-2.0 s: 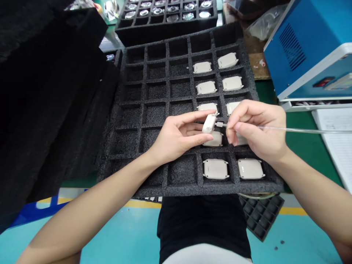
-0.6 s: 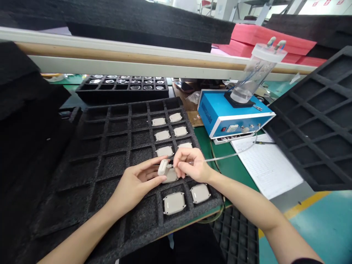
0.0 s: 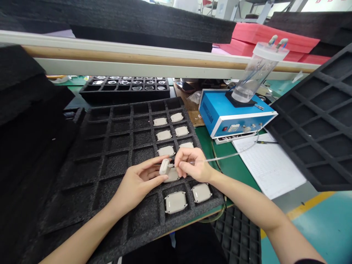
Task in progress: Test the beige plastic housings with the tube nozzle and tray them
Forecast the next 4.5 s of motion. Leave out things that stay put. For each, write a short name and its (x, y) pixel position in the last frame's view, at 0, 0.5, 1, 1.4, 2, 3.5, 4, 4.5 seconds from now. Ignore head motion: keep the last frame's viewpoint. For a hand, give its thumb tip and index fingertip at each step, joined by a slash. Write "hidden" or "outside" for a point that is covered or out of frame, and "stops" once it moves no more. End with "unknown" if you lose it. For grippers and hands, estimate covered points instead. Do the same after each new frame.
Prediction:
beige plastic housing: (164, 166) (165, 167) (164, 167) (165, 167) (165, 167) (164, 167) (145, 130) (157, 109)
left hand: (170, 176)/(169, 158) (170, 175)/(169, 157) (170, 175)/(169, 157) (170, 175)/(169, 157) (170, 176)/(169, 157) (170, 176)/(169, 158) (147, 127)/(152, 127) (158, 106)/(155, 104)
right hand: (178, 167)/(177, 167) (179, 167)/(178, 167) (178, 167)/(177, 167) (178, 167)/(177, 168) (178, 167)/(177, 168) (178, 167)/(177, 168) (184, 158)/(183, 160) (183, 161)/(182, 164)

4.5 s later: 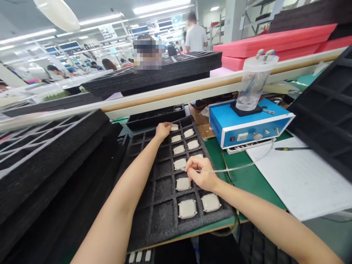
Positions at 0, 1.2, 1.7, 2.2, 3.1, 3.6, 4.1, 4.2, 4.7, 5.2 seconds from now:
beige plastic housing: hidden hidden hidden (110, 224) (171, 170) (169, 169) (165, 168) (164, 169) (171, 168) (174, 172)
clear tube with nozzle: (222, 171) (211, 174) (212, 173) (216, 173) (209, 172) (208, 172) (208, 171) (208, 171) (209, 172) (204, 173)
left hand: (174, 125)/(172, 124) outside unknown
right hand: (190, 171)/(188, 174) (185, 174)/(187, 176) (185, 173)/(186, 176) (187, 175)/(186, 177) (187, 172)/(186, 175) (186, 172)/(185, 175) (186, 172)/(185, 175) (186, 172)/(185, 175) (186, 173)/(185, 176) (183, 171)/(185, 175)

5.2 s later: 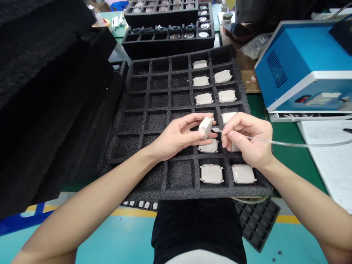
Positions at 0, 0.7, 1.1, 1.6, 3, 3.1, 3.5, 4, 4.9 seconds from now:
clear tube with nozzle: (277, 143) (269, 139) (268, 139) (269, 139) (284, 139) stops

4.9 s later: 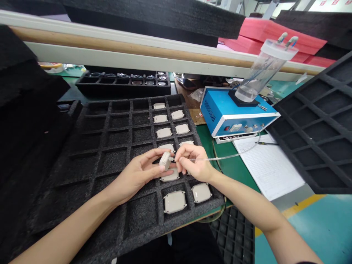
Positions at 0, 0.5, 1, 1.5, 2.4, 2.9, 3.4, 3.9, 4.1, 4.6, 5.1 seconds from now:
beige plastic housing: (165, 161) (165, 161) (165, 161) (165, 161) (165, 161) (165, 161) (165, 161) (165, 161) (165, 161) (160, 155) (170, 99)
left hand: (168, 164)/(172, 152) (168, 164)/(172, 153) (168, 165)/(172, 152) (168, 165)/(172, 152) (168, 165)/(172, 153) (168, 165)/(172, 153) (168, 165)/(172, 152) (167, 166)/(172, 153) (168, 166)/(172, 153) (159, 152)/(166, 149) (173, 93)/(171, 93)
right hand: (179, 162)/(178, 162) (179, 162)/(178, 162) (179, 162)/(178, 162) (179, 162)/(178, 162) (179, 162)/(178, 162) (178, 162)/(177, 162) (179, 162)/(178, 163) (179, 162)/(178, 163) (179, 162)/(178, 163) (184, 155)/(183, 157) (183, 158)/(182, 160)

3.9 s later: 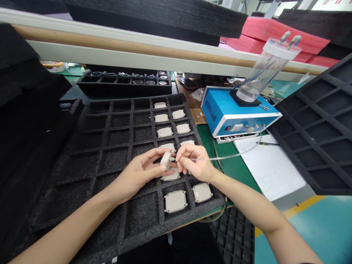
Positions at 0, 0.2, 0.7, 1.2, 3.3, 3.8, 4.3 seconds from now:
beige plastic housing: (166, 161) (166, 161) (161, 154) (172, 98) (175, 104) stops
beige plastic housing: hidden hidden hidden hidden hidden (159, 148) (152, 155)
left hand: (168, 165)/(173, 153) (168, 166)/(173, 153) (160, 152)/(167, 148) (174, 93)/(172, 93) unknown
right hand: (180, 161)/(179, 162) (180, 161)/(179, 162) (185, 155)/(184, 157) (184, 158)/(183, 160) (179, 162)/(179, 164) (182, 161)/(181, 163) (182, 160)/(181, 164)

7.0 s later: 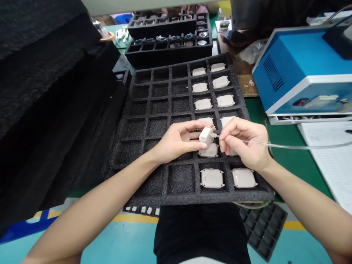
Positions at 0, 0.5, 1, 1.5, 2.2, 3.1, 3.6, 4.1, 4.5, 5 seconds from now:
clear tube with nozzle: (274, 145) (271, 145) (271, 145) (270, 145) (270, 145) (284, 145) stops

